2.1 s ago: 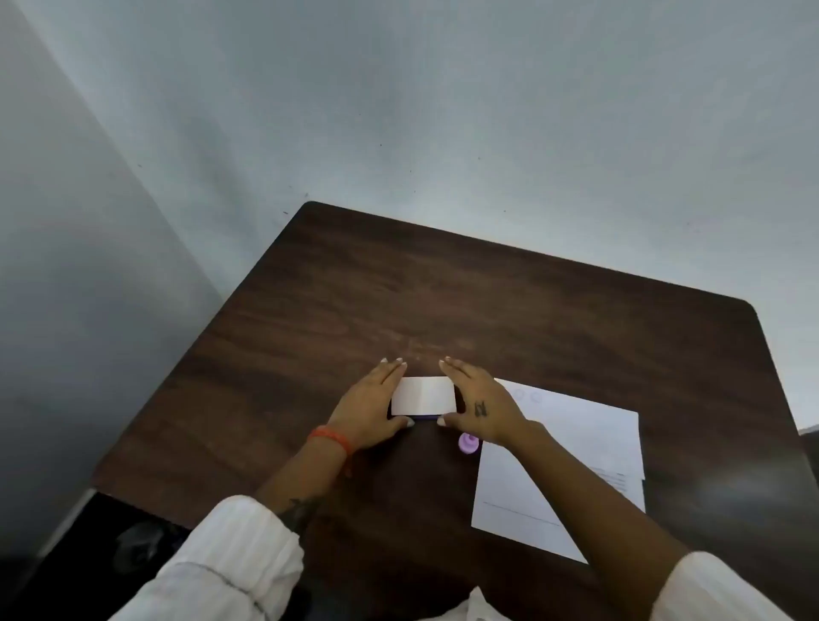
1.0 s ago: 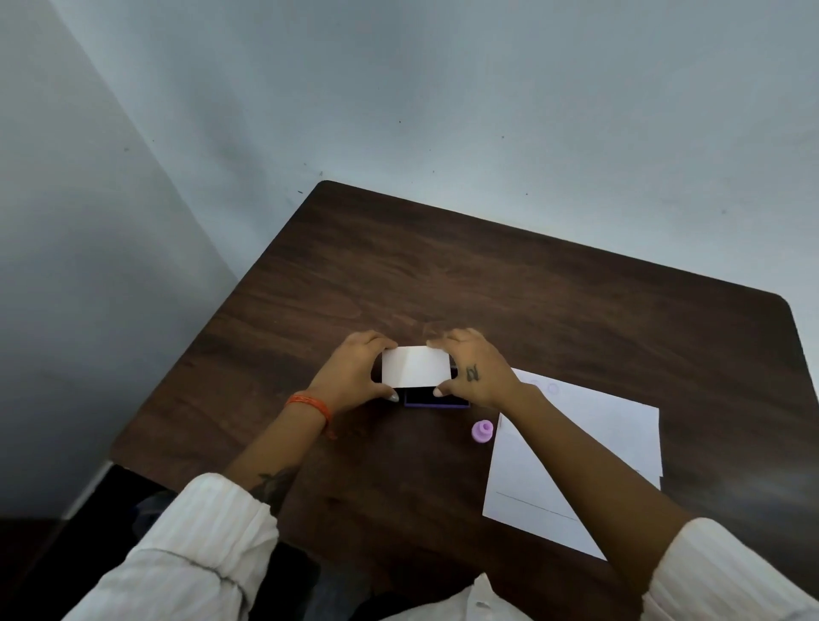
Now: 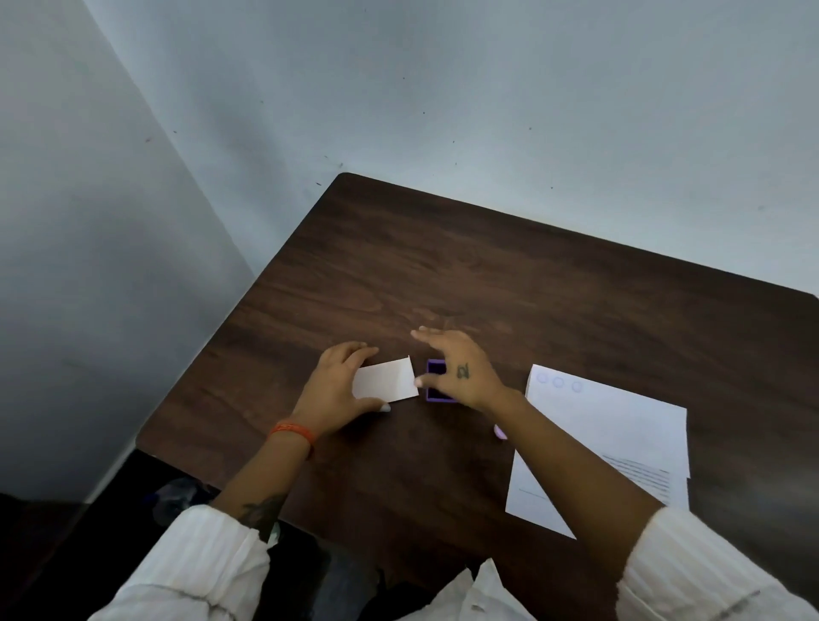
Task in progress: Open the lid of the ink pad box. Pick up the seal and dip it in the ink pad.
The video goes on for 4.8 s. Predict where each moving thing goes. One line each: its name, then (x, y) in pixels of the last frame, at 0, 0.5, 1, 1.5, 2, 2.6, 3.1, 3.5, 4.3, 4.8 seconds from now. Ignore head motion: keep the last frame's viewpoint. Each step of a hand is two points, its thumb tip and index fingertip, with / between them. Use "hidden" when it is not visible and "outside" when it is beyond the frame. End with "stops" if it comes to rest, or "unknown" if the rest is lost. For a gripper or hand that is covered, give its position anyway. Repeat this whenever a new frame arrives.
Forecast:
small pink seal stamp: (500, 430) (500, 430) (511, 417) (516, 423) (514, 422) (511, 423) (513, 424) (517, 419) (519, 415) (452, 376)
left hand: (388, 403)/(374, 344) (489, 436)/(487, 383) (503, 435)/(503, 408) (505, 435)/(503, 411) (505, 433)/(504, 411) (504, 436)/(503, 414) (504, 439)/(503, 417) (500, 439)/(499, 420) (447, 405)/(433, 363) (447, 401)/(428, 340)
right hand: (414, 380)/(413, 329) (496, 410)/(505, 384) (503, 415)/(503, 413) (509, 419)/(509, 409) (505, 417)/(511, 405) (508, 414)/(511, 416) (506, 420)/(509, 411) (517, 413)/(519, 407) (521, 409)/(523, 402) (455, 371)/(447, 364)

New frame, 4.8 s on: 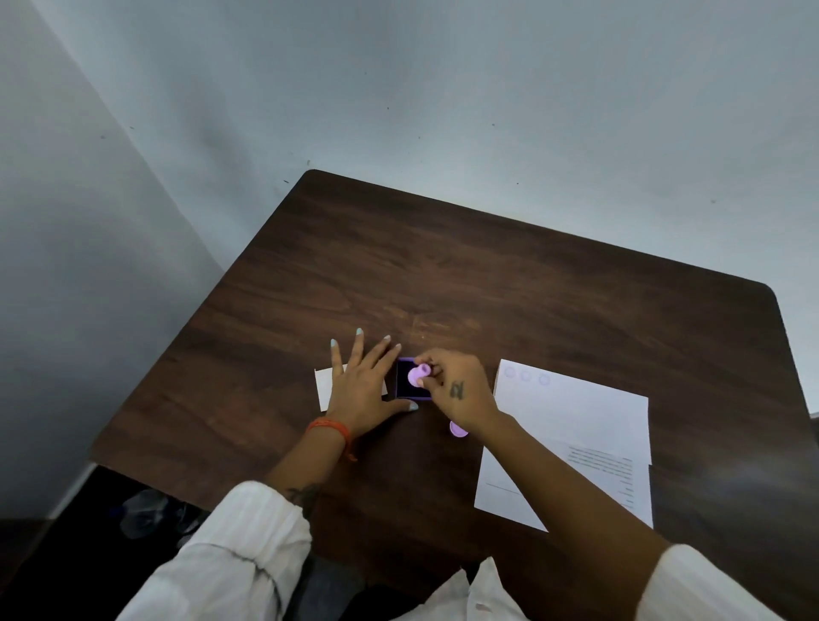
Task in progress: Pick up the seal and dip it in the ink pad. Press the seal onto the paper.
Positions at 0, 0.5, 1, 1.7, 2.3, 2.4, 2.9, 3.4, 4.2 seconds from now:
small pink seal stamp: (420, 374) (407, 386) (416, 363) (407, 376) (487, 374) (507, 382) (600, 417) (592, 384) (563, 383)
left hand: (416, 399)/(397, 338) (411, 397)/(401, 346) (413, 398)/(401, 346) (414, 399)/(401, 347) (423, 398)/(405, 339) (432, 395)/(416, 339) (521, 412)/(520, 361) (534, 409)/(531, 361) (536, 410)/(531, 361)
right hand: (422, 369)/(414, 362) (409, 404)/(400, 375) (419, 362)/(411, 360) (405, 394)/(403, 358) (489, 379)/(483, 369) (511, 385)/(503, 377) (604, 420)/(594, 414) (587, 382)/(595, 377) (561, 383)/(563, 371)

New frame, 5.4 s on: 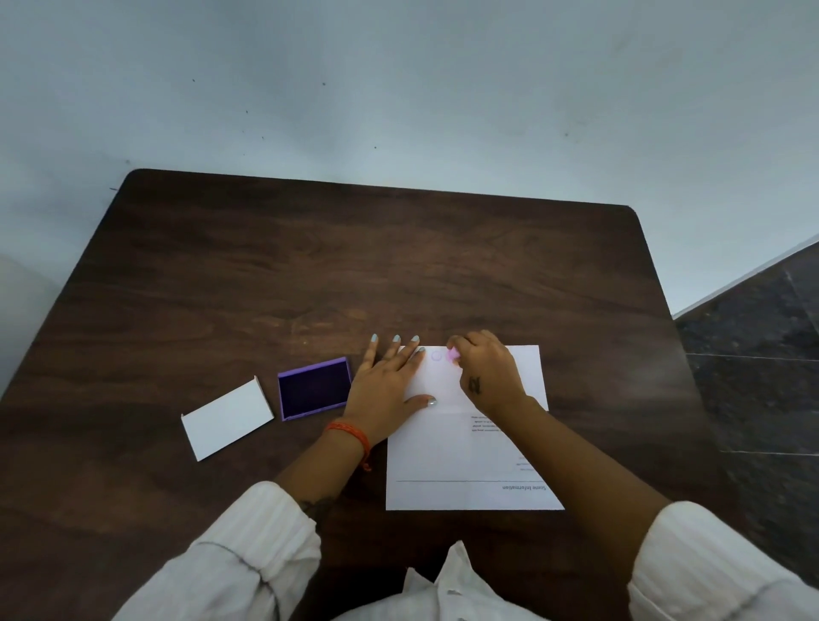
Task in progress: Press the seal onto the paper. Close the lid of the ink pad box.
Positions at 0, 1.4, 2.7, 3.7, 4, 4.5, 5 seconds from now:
small pink seal stamp: (453, 355) (417, 408) (371, 417) (374, 423) (375, 423) (378, 415) (368, 421)
left hand: (434, 390)/(424, 340) (363, 453)/(340, 405) (360, 436)/(353, 411) (366, 442)/(359, 419) (366, 444)/(358, 420) (362, 445)/(349, 406) (345, 455)/(331, 414)
right hand: (462, 360)/(453, 348) (421, 412)/(414, 403) (363, 418)/(368, 400) (367, 425)/(368, 418) (366, 431)/(369, 411) (366, 417)/(374, 411) (357, 436)/(365, 412)

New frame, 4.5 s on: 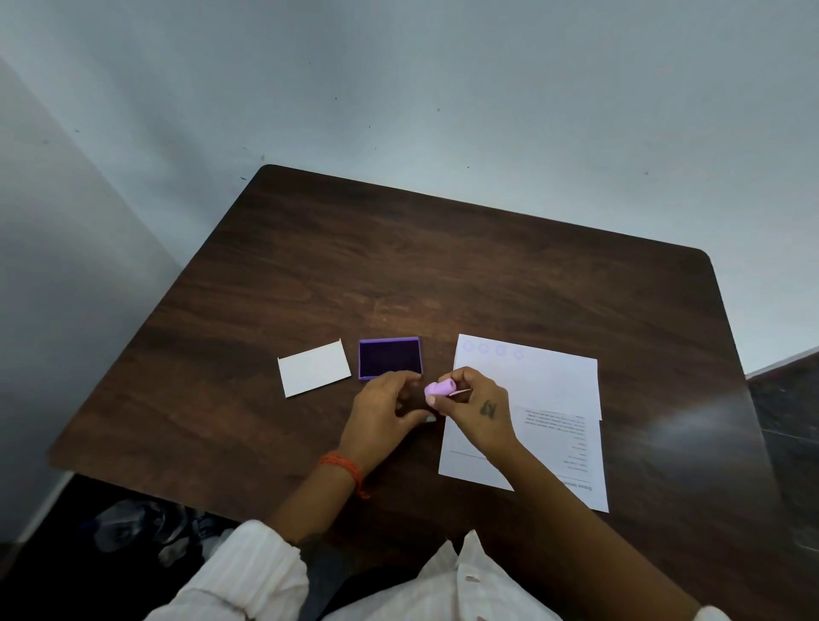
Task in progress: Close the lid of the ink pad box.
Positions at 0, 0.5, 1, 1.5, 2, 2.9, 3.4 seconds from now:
white ink pad lid: (314, 368) (314, 368) (314, 368) (317, 368) (316, 367) (393, 354) (392, 357)
left hand: (427, 410)/(420, 374) (410, 416)/(401, 380) (357, 389)/(343, 355) (319, 393)/(296, 338) (310, 389)/(298, 343) (381, 371)/(378, 323) (381, 374)/(378, 327)
right hand: (434, 386)/(441, 384) (421, 404)/(429, 386) (381, 368)/(391, 334) (339, 384)/(325, 330) (340, 375)/(325, 331) (411, 369)/(408, 325) (411, 373)/(407, 331)

